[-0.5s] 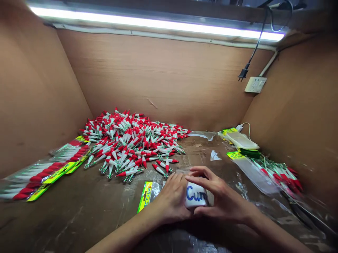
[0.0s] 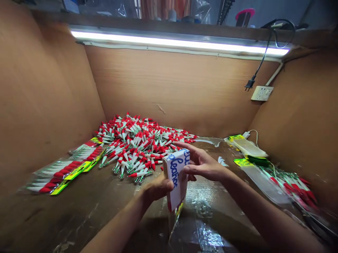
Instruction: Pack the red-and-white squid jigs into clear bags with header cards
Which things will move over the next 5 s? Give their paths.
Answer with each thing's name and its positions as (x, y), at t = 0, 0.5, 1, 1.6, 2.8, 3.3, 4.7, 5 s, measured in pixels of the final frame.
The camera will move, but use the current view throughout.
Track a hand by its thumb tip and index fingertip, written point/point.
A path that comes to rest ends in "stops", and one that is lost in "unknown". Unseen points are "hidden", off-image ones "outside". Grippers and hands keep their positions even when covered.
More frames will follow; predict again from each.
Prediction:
clear bag of squid jigs with yellow header card: (176, 206) (181, 185) (190, 187) (190, 188) (191, 188) (192, 188) (193, 190) (192, 194)
white folded card with blue writing: (177, 174) (188, 157) (209, 135) (203, 158) (206, 156) stops
left hand: (172, 185)/(192, 174) (192, 184)/(194, 169) (197, 191)/(199, 175) (197, 186)/(198, 180) (200, 184)/(196, 181) (201, 185)/(193, 181) (197, 183)/(190, 182) (201, 190)/(197, 187)
right hand: (186, 170)/(178, 145) (193, 151)/(191, 144) (215, 132)/(213, 129) (207, 163)/(202, 157) (199, 170)/(203, 172) (199, 170)/(201, 172) (201, 171)/(201, 172) (200, 170)/(198, 169)

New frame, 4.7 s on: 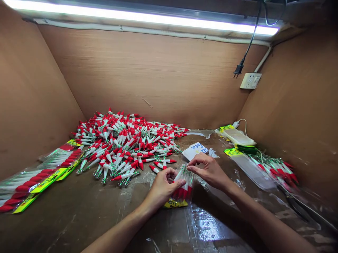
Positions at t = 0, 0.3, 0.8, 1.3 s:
left hand: (186, 181)/(179, 180) (189, 188)/(186, 185) (185, 179)/(181, 170) (184, 180)/(181, 173)
right hand: (189, 167)/(189, 169) (188, 167)/(186, 166) (182, 173)/(185, 175) (186, 166)/(184, 164)

